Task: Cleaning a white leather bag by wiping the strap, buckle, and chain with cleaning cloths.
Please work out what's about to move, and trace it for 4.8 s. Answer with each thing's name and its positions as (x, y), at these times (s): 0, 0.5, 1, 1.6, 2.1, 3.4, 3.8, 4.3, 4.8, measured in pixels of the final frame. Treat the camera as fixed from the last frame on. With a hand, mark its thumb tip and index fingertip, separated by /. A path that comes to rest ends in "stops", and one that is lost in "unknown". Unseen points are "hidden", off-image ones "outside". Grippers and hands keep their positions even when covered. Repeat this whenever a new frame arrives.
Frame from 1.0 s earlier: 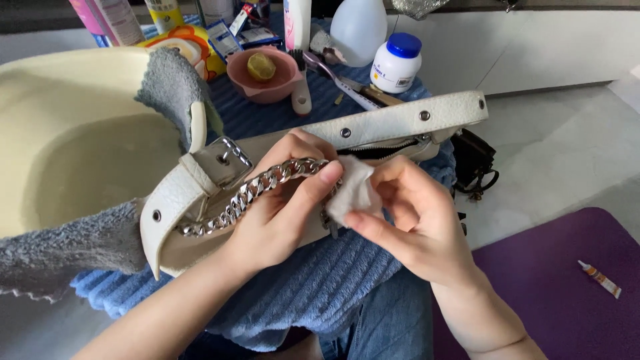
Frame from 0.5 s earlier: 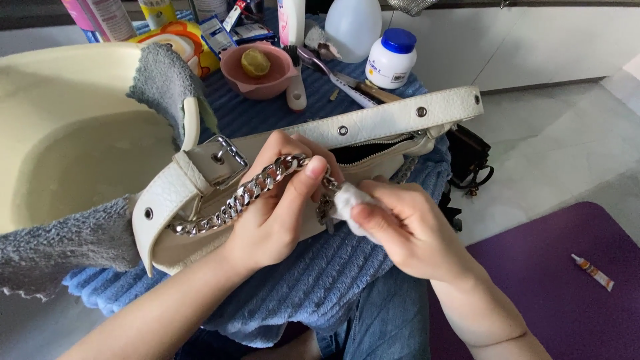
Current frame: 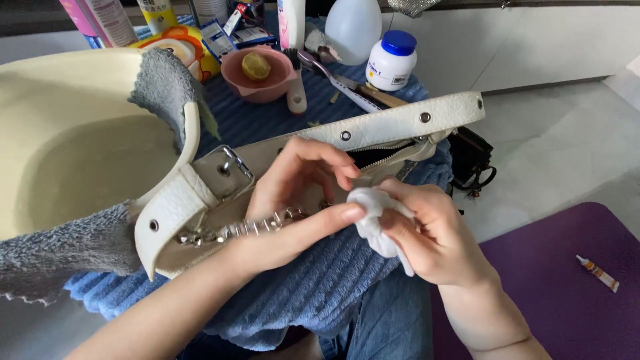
white cleaning wipe: (381, 220) (395, 200) (392, 185) (389, 191) (398, 193) (379, 213) (385, 195) (376, 211) (388, 213)
left hand: (356, 208)/(345, 170) (369, 213)/(360, 189) (368, 205)/(370, 185) (369, 221)/(368, 194) (352, 192)/(375, 188) (329, 171)/(324, 230) (362, 203)/(321, 221) (355, 200)/(317, 228) (357, 209)/(311, 228)
right hand: (375, 218)/(367, 223) (403, 192)/(384, 179) (395, 208)/(380, 188) (383, 202)/(380, 195) (387, 206)/(389, 200) (387, 212)/(369, 209) (408, 207)/(380, 208) (369, 217)/(359, 215) (380, 221)/(378, 236)

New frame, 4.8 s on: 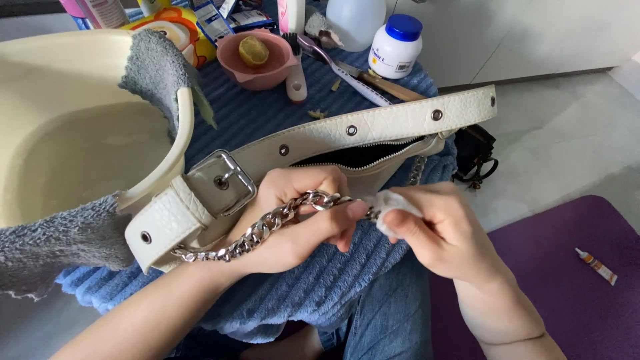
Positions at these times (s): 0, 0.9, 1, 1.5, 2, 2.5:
white leather bag with chain: (287, 166) (300, 175) (299, 173) (305, 166) (383, 109) (337, 109)
white cleaning wipe: (394, 210) (438, 164) (427, 164) (460, 156) (534, 150) (429, 149)
left hand: (362, 206)/(313, 226) (385, 195)/(372, 196) (384, 166)/(383, 161) (388, 126)/(380, 138) (491, 92)/(464, 96) (400, 96)/(384, 99)
right hand: (386, 219)/(382, 233) (432, 179)/(428, 179) (417, 172)/(415, 165) (455, 155)/(435, 134) (528, 142)/(503, 135) (424, 149)/(403, 136)

